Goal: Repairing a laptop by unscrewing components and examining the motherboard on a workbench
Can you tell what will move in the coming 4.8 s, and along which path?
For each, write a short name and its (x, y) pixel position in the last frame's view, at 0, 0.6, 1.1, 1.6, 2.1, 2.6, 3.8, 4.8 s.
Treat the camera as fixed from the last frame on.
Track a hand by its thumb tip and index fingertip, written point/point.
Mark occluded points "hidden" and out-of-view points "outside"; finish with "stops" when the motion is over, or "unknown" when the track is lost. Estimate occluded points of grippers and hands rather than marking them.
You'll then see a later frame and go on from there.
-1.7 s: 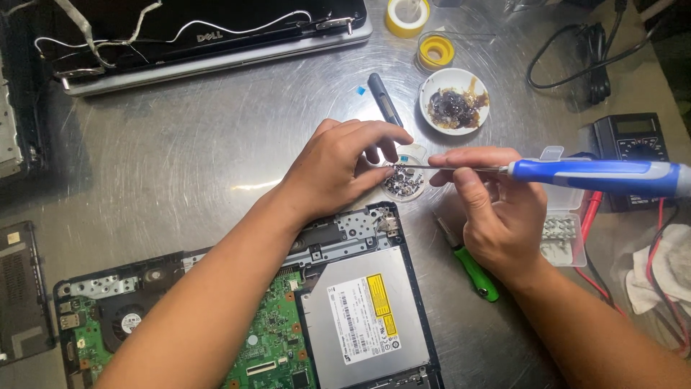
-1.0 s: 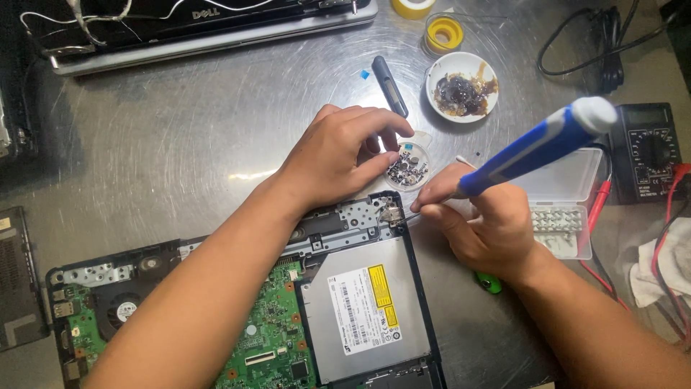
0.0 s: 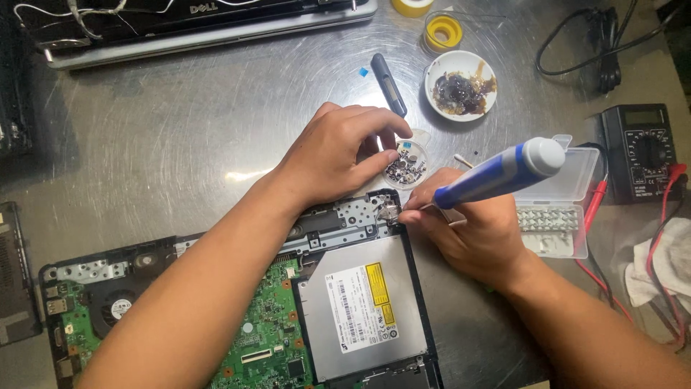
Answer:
blue and gray screwdriver: (477, 184) (474, 181) (466, 173) (440, 180) (432, 188) (454, 181) (437, 201) (444, 197)
right hand: (404, 209)/(415, 206) (412, 215)/(400, 194) (414, 212)/(393, 193) (407, 215)/(399, 204) (399, 215)/(396, 204) (401, 215)/(392, 204) (400, 223)/(396, 213) (403, 219)/(401, 211)

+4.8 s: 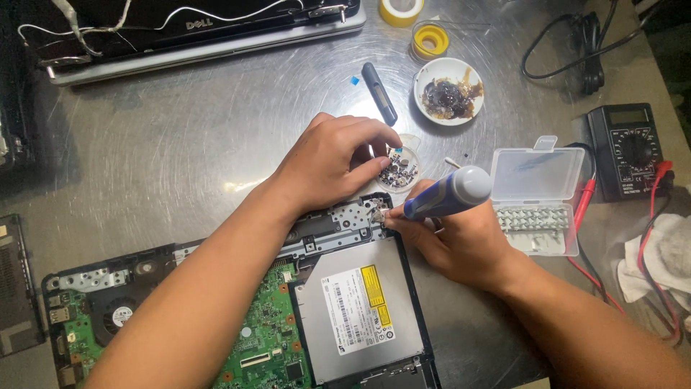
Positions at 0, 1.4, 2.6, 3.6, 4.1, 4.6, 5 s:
blue and gray screwdriver: (434, 199) (458, 172) (464, 310) outside stops
left hand: (386, 161)/(399, 144) (379, 208)/(409, 179) (207, 132)/(208, 113) outside outside outside outside/(56, 373)
right hand: (395, 221)/(393, 213) (400, 198)/(396, 192) (426, 209)/(425, 218) (475, 319)/(485, 331) (475, 307)/(493, 310) (402, 349)/(421, 296) (388, 312)/(408, 282)

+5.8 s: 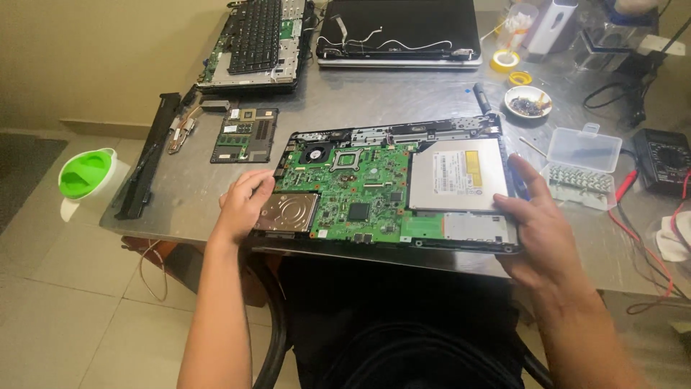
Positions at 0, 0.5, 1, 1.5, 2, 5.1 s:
laptop base with green motherboard: (383, 184) (399, 171) (414, 147) (417, 158) (398, 190) (400, 200)
left hand: (271, 179)/(277, 175) (247, 143)/(267, 141) (251, 138)/(283, 116) (359, 198)/(351, 192) (351, 238)/(344, 235) (212, 92)/(200, 81)
right hand: (494, 199)/(511, 154) (534, 202)/(537, 172) (550, 192)/(557, 149) (532, 208)/(549, 154) (505, 223)/(506, 175) unknown

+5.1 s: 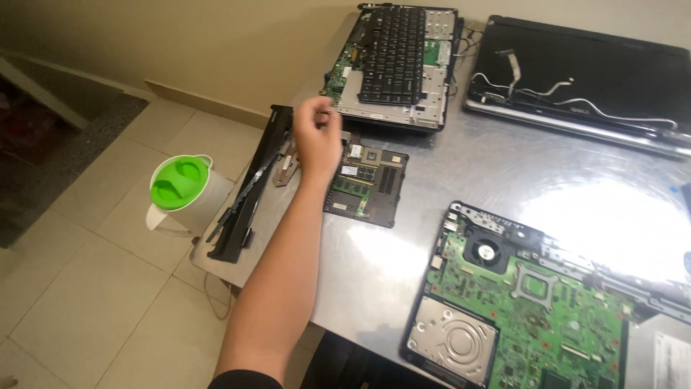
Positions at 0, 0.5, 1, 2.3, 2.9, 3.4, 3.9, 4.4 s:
thin black plastic trim strip: hidden hidden hidden (378, 130) (407, 143) (488, 238) outside outside
left hand: (336, 116)/(326, 100) (355, 135)/(338, 104) (355, 140)/(334, 97) (362, 140)/(351, 104) (383, 127)/(366, 96) (400, 145)/(400, 129) (451, 216)/(440, 211) outside

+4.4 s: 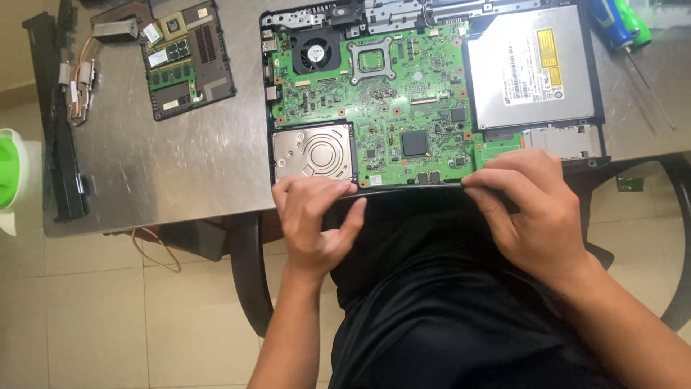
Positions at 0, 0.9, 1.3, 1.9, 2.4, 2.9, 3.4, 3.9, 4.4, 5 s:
thin black plastic trim strip: (408, 187) (415, 184) (421, 182) (417, 181) (374, 154) (367, 152) (372, 162) (353, 160) (343, 159) (350, 155)
left hand: (361, 195)/(344, 188) (381, 189)/(361, 186) (401, 188)/(384, 187) (384, 188)/(381, 190) (351, 170)/(339, 176) (349, 173)/(334, 172) (351, 196)/(334, 177) unknown
right hand: (469, 184)/(472, 179) (468, 180)/(469, 180) (467, 175)/(467, 174) (510, 163)/(533, 130) outside outside outside outside outside outside

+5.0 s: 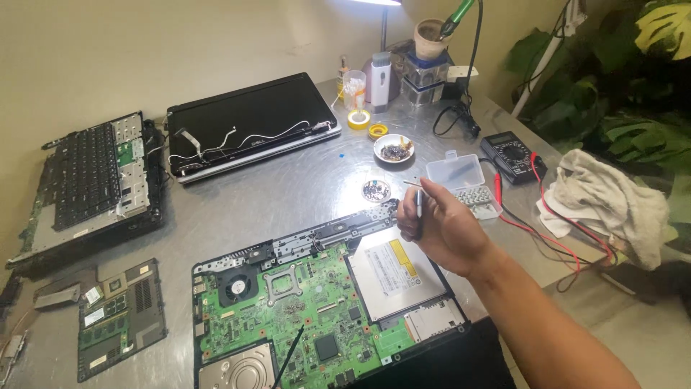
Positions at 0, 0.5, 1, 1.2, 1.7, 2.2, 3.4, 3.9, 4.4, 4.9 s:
dark gray craft knife: (419, 205) (413, 264) (388, 322) (384, 332) outside outside outside outside outside outside
left hand: (280, 381)/(266, 356) (277, 388)/outside (277, 388)/outside (276, 386)/outside (274, 386)/(269, 388) stops
right hand: (423, 179)/(418, 211) (443, 238)/(431, 241) (437, 305)/(428, 281) (432, 312)/(425, 309) outside/(353, 383) outside outside outside/(391, 386) (396, 382)/(403, 380) (405, 382)/(413, 381)

